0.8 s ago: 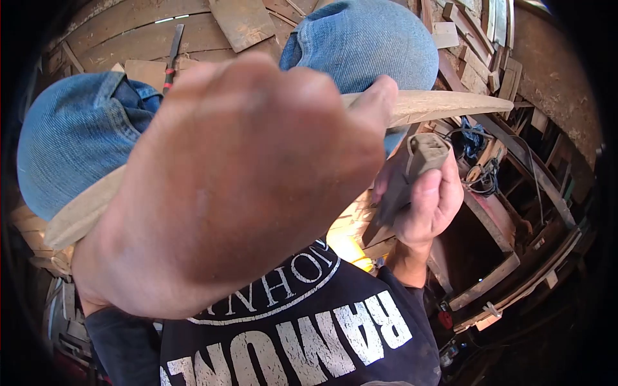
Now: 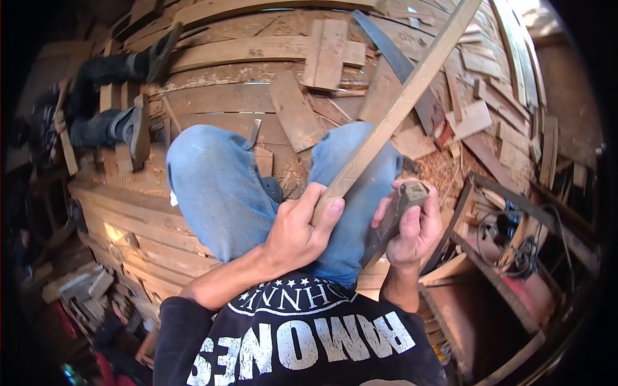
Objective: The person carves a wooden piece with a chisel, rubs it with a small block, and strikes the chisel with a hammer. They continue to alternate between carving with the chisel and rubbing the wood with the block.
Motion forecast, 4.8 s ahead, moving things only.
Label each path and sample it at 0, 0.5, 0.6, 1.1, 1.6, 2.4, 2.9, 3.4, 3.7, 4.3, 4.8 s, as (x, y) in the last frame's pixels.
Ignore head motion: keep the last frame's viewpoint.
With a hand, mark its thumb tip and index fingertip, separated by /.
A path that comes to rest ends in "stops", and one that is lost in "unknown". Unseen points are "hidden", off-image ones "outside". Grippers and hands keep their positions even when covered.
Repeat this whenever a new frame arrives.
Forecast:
long curved wooden strip: (381, 133) (360, 135) (352, 131) (296, 134) (83, 99) (56, 199) (101, 276) (110, 287) (109, 292) (102, 291) (115, 299)
wooden block wrapped in sandpaper: (396, 217) (384, 202) (379, 201) (331, 224) (366, 282) (342, 228) (297, 266) (290, 282) (280, 289) (275, 288) (271, 301)
left hand: (341, 203)/(331, 202) (326, 196)/(334, 194) (323, 191)/(332, 195) (260, 157)/(305, 167) (50, 79)/(76, 70) (29, 177)/(60, 207) (52, 302)/(113, 297) (62, 327)/(119, 308) (67, 337)/(121, 313) (64, 330)/(114, 311) (78, 344)/(125, 323)
right hand: (409, 208)/(397, 182) (376, 180)/(402, 144) (372, 183)/(394, 145) (287, 228)/(322, 168) (330, 271)/(359, 240) (320, 225)/(375, 157) (275, 270)/(320, 222) (262, 287)/(323, 245) (253, 292)/(322, 251) (244, 273)/(304, 252) (239, 281)/(296, 264)

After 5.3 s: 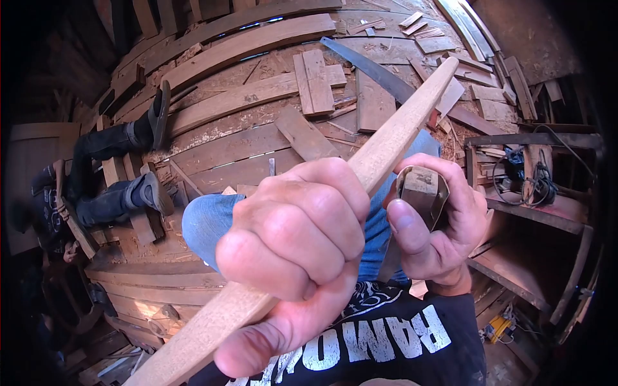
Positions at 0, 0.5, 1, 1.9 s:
long curved wooden strip: (295, 251) (274, 153) (244, 161) (160, 175)
wooden block wrapped in sandpaper: (417, 205) (442, 135) (384, 148) (178, 154)
left hand: outside/(292, 295) (259, 170)/(292, 74) (298, 161)/(277, 142) (101, 164)/(130, 152)
right hand: (386, 202)/(408, 157) (446, 115)/(449, 98) (402, 80)/(381, 84) (236, 212)/(236, 191)

